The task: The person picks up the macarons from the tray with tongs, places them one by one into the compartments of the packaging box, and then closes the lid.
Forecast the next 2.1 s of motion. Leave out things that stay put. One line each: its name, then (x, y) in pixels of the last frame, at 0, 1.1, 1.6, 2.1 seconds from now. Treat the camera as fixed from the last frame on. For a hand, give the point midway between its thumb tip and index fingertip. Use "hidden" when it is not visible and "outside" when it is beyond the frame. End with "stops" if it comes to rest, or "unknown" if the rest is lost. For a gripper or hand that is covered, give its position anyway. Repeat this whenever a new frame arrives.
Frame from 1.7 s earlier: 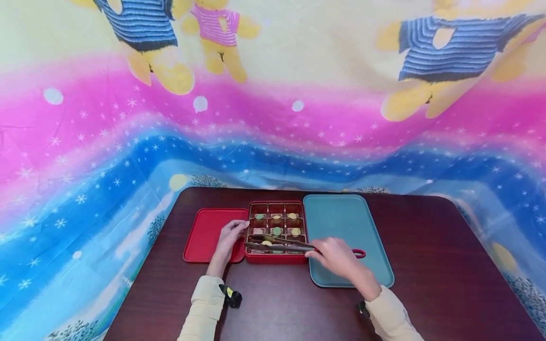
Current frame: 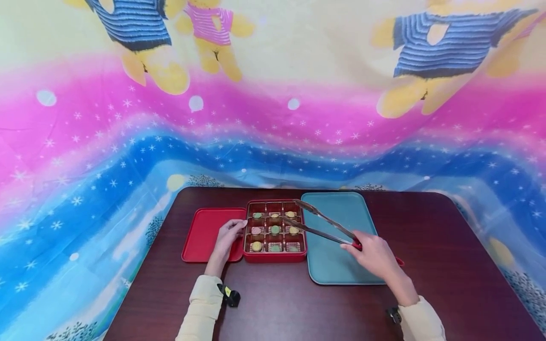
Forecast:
metal tongs with red handles: (341, 236) (406, 243) (428, 255) (431, 258)
right hand: (351, 248) (413, 251) (431, 262) (434, 267)

